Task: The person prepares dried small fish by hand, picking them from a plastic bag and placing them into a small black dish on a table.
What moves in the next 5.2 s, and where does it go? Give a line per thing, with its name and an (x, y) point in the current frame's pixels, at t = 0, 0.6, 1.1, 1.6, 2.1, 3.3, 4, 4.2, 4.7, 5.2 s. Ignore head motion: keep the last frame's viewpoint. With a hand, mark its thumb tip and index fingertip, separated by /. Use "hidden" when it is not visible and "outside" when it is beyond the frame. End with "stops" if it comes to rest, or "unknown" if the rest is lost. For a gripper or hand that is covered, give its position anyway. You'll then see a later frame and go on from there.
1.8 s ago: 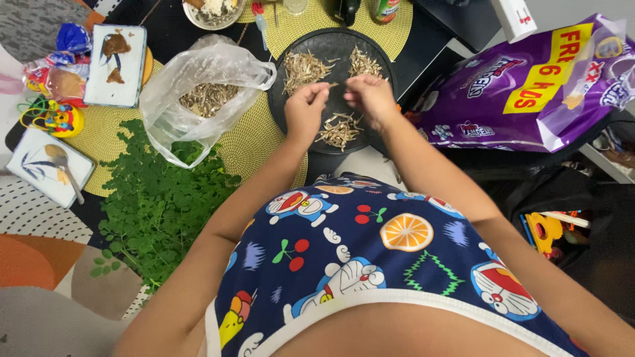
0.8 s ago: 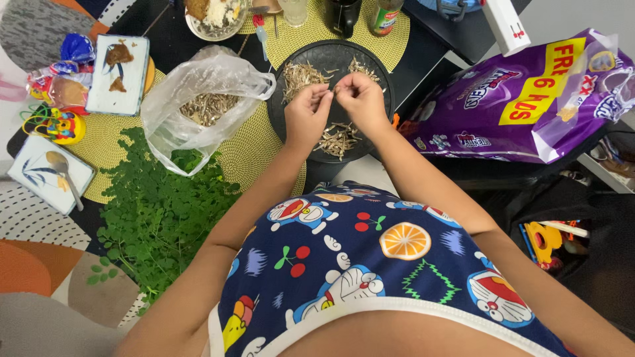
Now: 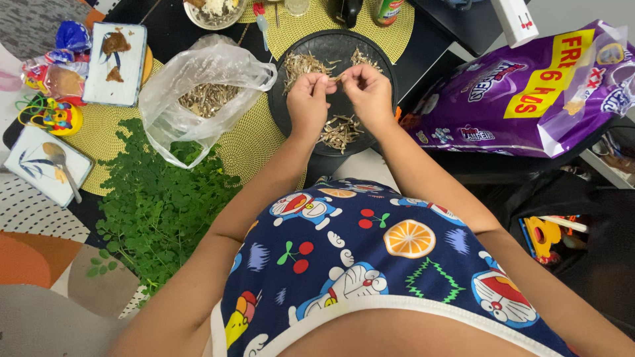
small dried fish: (335, 79) (332, 79) (321, 78) (307, 83) (303, 80) (349, 69) (352, 70) (355, 69) stops
left hand: (323, 79)/(326, 79) (319, 81)/(320, 80) (303, 86)/(306, 85) (285, 83)/(288, 84) (290, 78)/(293, 79) (339, 72)/(345, 69) (342, 73)/(345, 72) (347, 74)/(336, 75) (347, 77)/(338, 77) (349, 75)/(343, 74)
right hand: (345, 76)/(344, 79) (350, 73)/(347, 76) (341, 70)/(335, 70) (320, 75)/(318, 72) (323, 60)/(325, 58) (356, 71)/(356, 71) (361, 72)/(361, 69) (361, 72)/(362, 68) (360, 73)/(361, 68) (370, 65)/(367, 69)

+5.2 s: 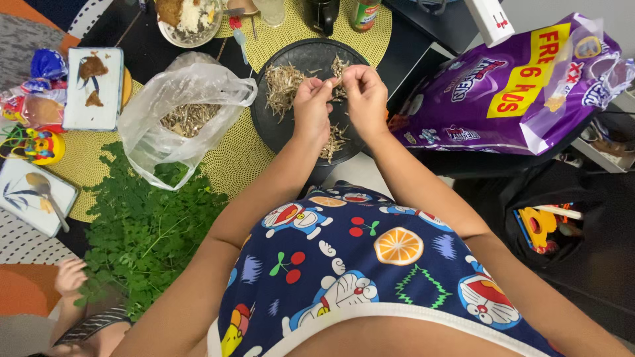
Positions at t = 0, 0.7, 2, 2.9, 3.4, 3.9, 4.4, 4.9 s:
small dried fish: hidden hidden hidden hidden (318, 112) (326, 113) (298, 95) hidden
left hand: (328, 83)/(322, 83) (291, 84)/(287, 80) (319, 116)/(316, 115) (299, 89)/(298, 89) (316, 112)/(312, 105) (321, 118)/(318, 118) (296, 95)/(287, 93) (322, 124)/(318, 118)
right hand: (347, 73)/(345, 77) (359, 80)/(361, 80) (329, 116)/(329, 115) (343, 99)/(342, 97) (324, 118)/(322, 115) (333, 109)/(333, 110) (365, 82)/(365, 83) (354, 117)/(357, 115)

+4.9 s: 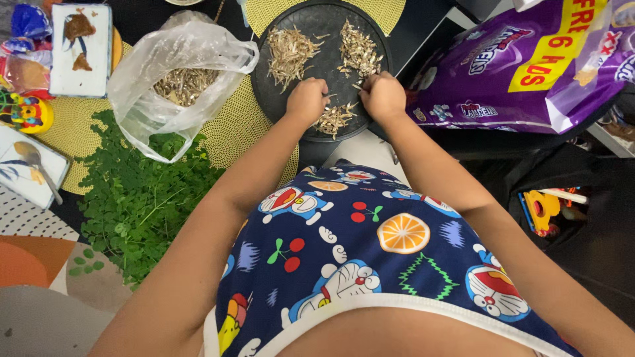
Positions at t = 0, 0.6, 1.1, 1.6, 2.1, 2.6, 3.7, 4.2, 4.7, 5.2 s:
small dried fish: (357, 87) (344, 83) (331, 79) (341, 85) (325, 75) hidden hidden hidden hidden hidden
small dried fish: hidden hidden hidden hidden hidden (338, 106) (332, 82) (338, 86) hidden hidden
left hand: (328, 100)/(324, 93) (321, 84)/(318, 76) (328, 77)/(324, 74) (334, 89)/(332, 89) (318, 81)/(317, 80) (296, 73)/(286, 59) (328, 88)/(326, 88) (335, 84)/(336, 83) (288, 57)/(286, 58) (312, 102)/(314, 101)
right hand: (363, 94)/(366, 91) (362, 86)/(364, 85) (337, 84)/(336, 79) (354, 68)/(355, 69) (362, 65)/(364, 61) (344, 116)/(337, 105) (339, 86)/(341, 76) (341, 72)/(341, 76) (373, 56)/(375, 53) (339, 93)/(337, 90)

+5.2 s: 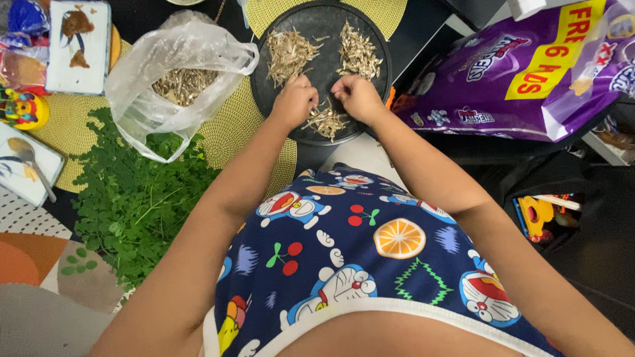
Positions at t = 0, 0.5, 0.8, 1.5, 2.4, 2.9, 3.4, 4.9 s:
left hand: (311, 105)/(313, 103) (330, 98)/(330, 98) (327, 95)/(325, 94) (334, 105)/(324, 103) (327, 92)/(326, 90) (328, 104)/(326, 106) (287, 64)/(285, 64) (327, 87)/(324, 88)
right hand: (338, 96)/(336, 93) (332, 86)/(331, 92) (360, 62)/(359, 63) (358, 86)/(352, 82) (332, 97)/(334, 97) (340, 85)/(339, 93) (365, 56)/(367, 53) (337, 89)/(342, 89)

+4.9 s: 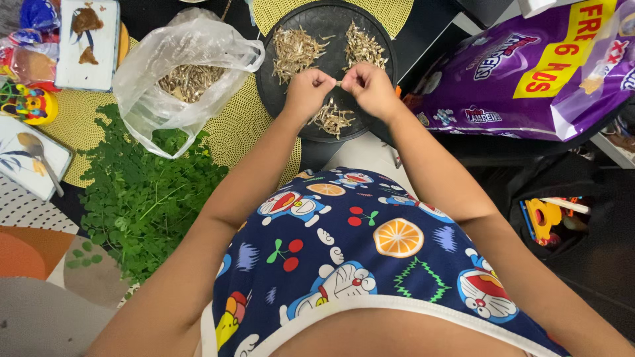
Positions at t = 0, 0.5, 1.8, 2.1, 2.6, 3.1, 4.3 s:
larger dried fish: (338, 83) (344, 78) (345, 67) (349, 67) (349, 69) (347, 64) (343, 62)
left hand: (334, 83)/(331, 84) (338, 82)/(340, 87) (337, 79)/(335, 72) (335, 80)/(335, 74) (338, 78)/(337, 74) (341, 69)/(339, 58) (322, 63)/(325, 63)
right hand: (344, 85)/(349, 85) (350, 67)/(349, 73) (370, 80)/(377, 75) (364, 59)/(360, 55) (361, 57)/(359, 57) (353, 53)/(353, 53) (366, 54)/(365, 54)

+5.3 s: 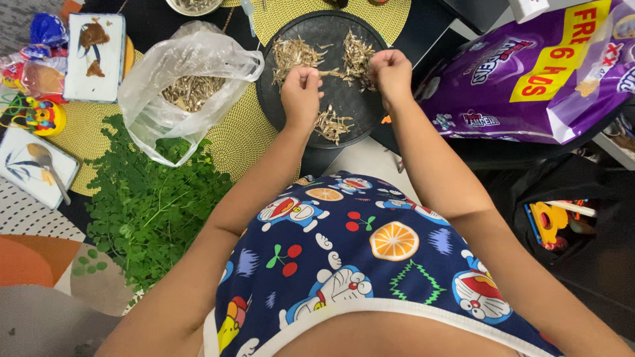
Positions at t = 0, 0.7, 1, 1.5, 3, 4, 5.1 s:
larger dried fish: (330, 73) (336, 70) (338, 73) (342, 74) (306, 67) hidden hidden
left hand: (315, 72)/(316, 73) (323, 75)/(328, 74) (330, 77)/(332, 76) (338, 77)/(339, 77) (296, 76)/(296, 76) (334, 66)/(335, 74) (342, 68)/(341, 72)
right hand: (374, 59)/(375, 57) (338, 75)/(338, 61) (344, 76)/(343, 66) (349, 69)/(342, 69) (311, 71)/(306, 57) (342, 75)/(340, 60) (354, 61)/(350, 62)

